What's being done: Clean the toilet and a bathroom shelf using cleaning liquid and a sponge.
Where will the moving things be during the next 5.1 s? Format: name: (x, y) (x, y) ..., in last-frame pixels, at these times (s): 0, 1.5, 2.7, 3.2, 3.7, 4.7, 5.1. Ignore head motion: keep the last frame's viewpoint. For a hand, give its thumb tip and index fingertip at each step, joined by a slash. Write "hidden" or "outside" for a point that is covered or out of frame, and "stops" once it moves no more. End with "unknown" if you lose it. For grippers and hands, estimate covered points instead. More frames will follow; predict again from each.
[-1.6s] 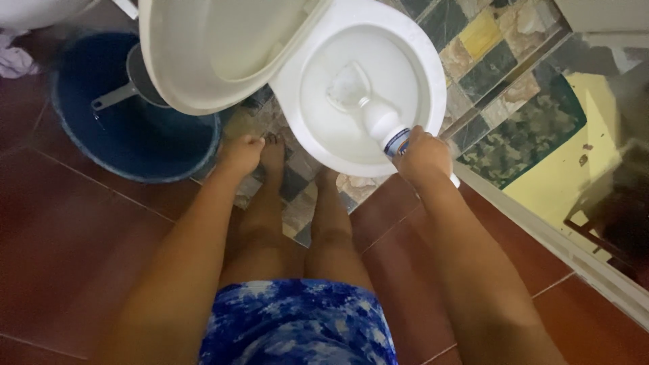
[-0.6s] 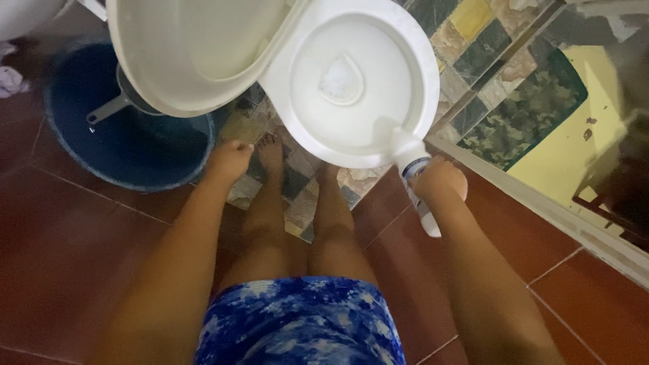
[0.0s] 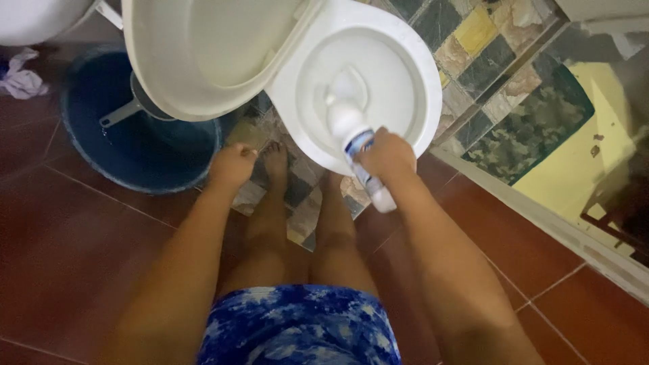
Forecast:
white cleaning liquid bottle: (361, 152) (363, 183) (354, 196) (412, 152) (446, 125) (418, 129) (396, 140)
left hand: (254, 152)/(245, 149) (154, 123)/(194, 126) (340, 194)/(339, 164) (409, 146)/(390, 126) (451, 111)/(435, 108) (419, 107)/(411, 119) (395, 118)/(395, 135)
right hand: (360, 161)/(382, 144) (358, 187)/(372, 178) (360, 217)/(362, 175) (429, 168)/(419, 131) (463, 127)/(449, 111) (427, 121)/(420, 120) (404, 134)/(398, 138)

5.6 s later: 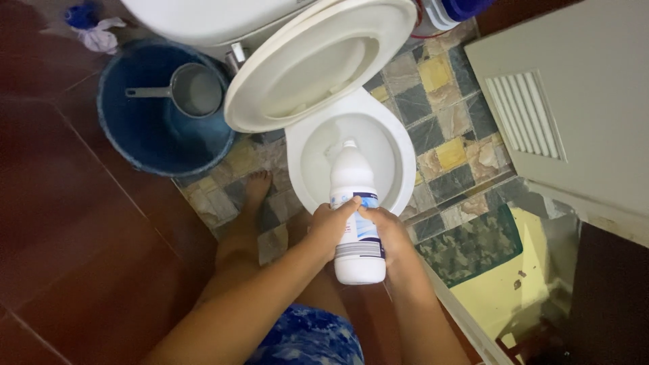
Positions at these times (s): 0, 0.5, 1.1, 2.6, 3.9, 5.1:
white cleaning liquid bottle: (356, 214) (317, 228) (284, 238) (341, 231) (300, 250) (321, 230)
left hand: (357, 200)/(351, 212) (312, 212)/(319, 219) (275, 224)/(285, 225) (339, 227)/(327, 219) (295, 239)/(298, 234) (321, 213)/(327, 221)
right hand: (362, 209)/(355, 211) (321, 220)/(317, 221) (285, 231)/(287, 226) (352, 243)/(351, 217) (301, 248)/(306, 233) (323, 222)/(325, 225)

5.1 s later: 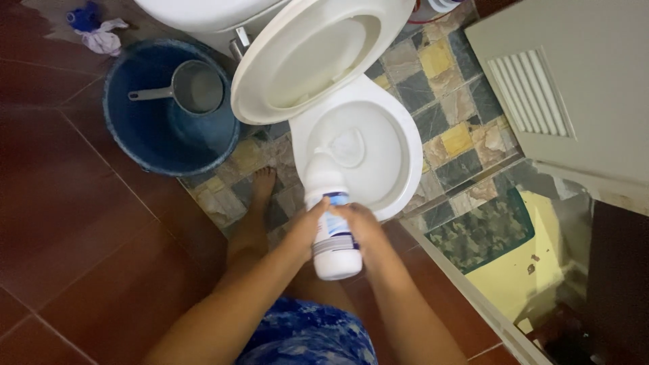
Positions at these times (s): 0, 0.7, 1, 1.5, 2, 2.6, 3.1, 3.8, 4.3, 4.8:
white cleaning liquid bottle: (331, 215) (367, 191) (363, 200) (383, 195) (414, 241) (428, 277) (409, 256) (260, 192) (166, 121) (159, 103)
white toilet seat ring: (322, 55) (322, 55) (322, 55) (340, 50) (387, 152) (371, 161) (367, 154) stops
left hand: (329, 197)/(336, 206) (361, 169)/(364, 184) (236, 121)/(266, 131) (272, 60)/(268, 39) (373, 220)/(380, 198) (385, 241)/(398, 216) (370, 222)/(372, 198) (151, 139)/(135, 129) (76, 48)/outside (73, 42)/(73, 30)
right hand: (332, 206)/(334, 210) (370, 187)/(370, 189) (363, 213)/(367, 197) (376, 218)/(388, 188) (396, 260)/(418, 243) (415, 290)/(432, 283) (401, 272)/(417, 260) (265, 221)/(276, 183) (166, 153)/(178, 119) (154, 133)/(172, 99)

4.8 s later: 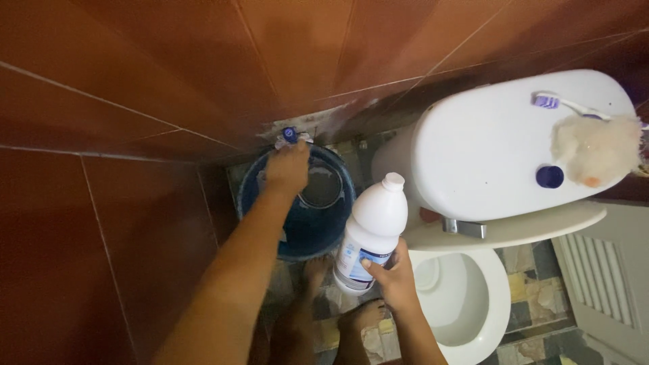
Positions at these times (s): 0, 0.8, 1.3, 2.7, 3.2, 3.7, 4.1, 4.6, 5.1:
white cleaning liquid bottle: (371, 235) (411, 298) (465, 358) (500, 327) (512, 346) outside outside outside (413, 355)
left hand: (303, 159)/(303, 148) (352, 280)/(357, 276) (477, 360)/(465, 353) (498, 314)/(485, 322) (515, 333)/(503, 340) outside outside outside (420, 337)/(406, 345)
right hand: (363, 262)/(379, 233) (408, 330)/(418, 299) (475, 364)/(469, 350) (521, 330)/(509, 328) (529, 348)/(515, 346) outside outside outside (429, 349)/(417, 347)

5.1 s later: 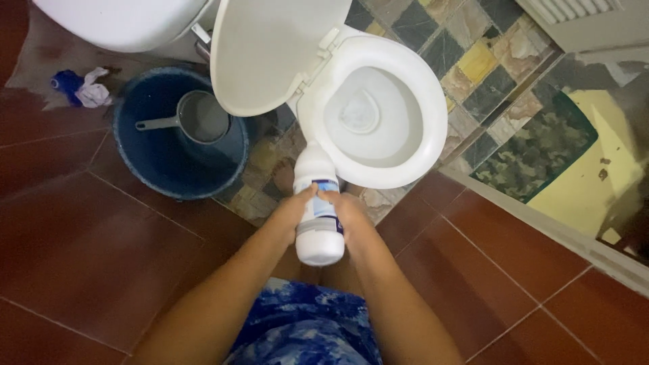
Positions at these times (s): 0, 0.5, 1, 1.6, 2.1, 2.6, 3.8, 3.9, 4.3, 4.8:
white cleaning liquid bottle: (318, 205) (332, 168) (338, 176) (361, 146) (346, 165) (332, 190) (434, 116) (437, 126) (426, 140) (519, 143)
white toilet lid: (279, 43) (279, 43) (279, 43) (279, 43) (279, 43) (279, 43) (279, 43) (279, 43) (284, 6) (376, 110)
left hand: (314, 186)/(317, 200) (330, 149)/(333, 160) (333, 158)/(338, 167) (357, 130)/(359, 143) (337, 148)/(347, 154) (318, 177)/(326, 173) (401, 101)/(410, 117) (348, 95)/(373, 108) (187, 62)/(222, 88) (351, 174)/(350, 175)
right hand: (321, 192)/(320, 196) (336, 154)/(337, 162) (341, 166)/(344, 170) (367, 136)/(369, 139) (347, 154)/(351, 157) (330, 180)/(336, 178) (445, 120)/(441, 104) (447, 138)/(444, 115) (435, 159)/(440, 135) (519, 172)/(532, 143)

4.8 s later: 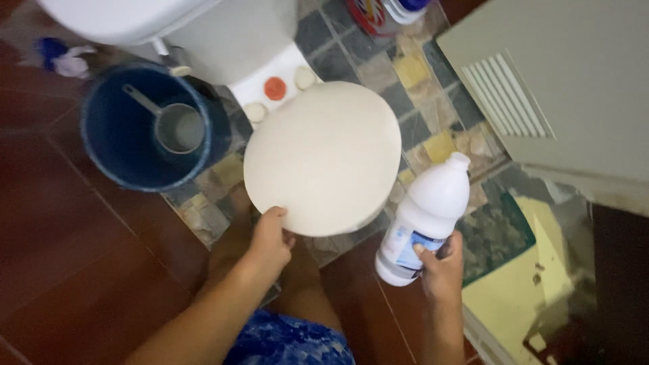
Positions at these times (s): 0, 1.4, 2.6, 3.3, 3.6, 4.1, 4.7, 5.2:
white cleaning liquid bottle: (423, 221) (362, 149) (226, 203) outside outside hidden hidden hidden
white toilet lid: (322, 158) (333, 169) stops
left hand: (281, 208)/(283, 209) (368, 186)/(334, 135) (317, 203)/(200, 197) outside outside unknown
right hand: (416, 246)/(433, 224) (372, 183)/(378, 138) (325, 69)/(278, 43) outside unknown

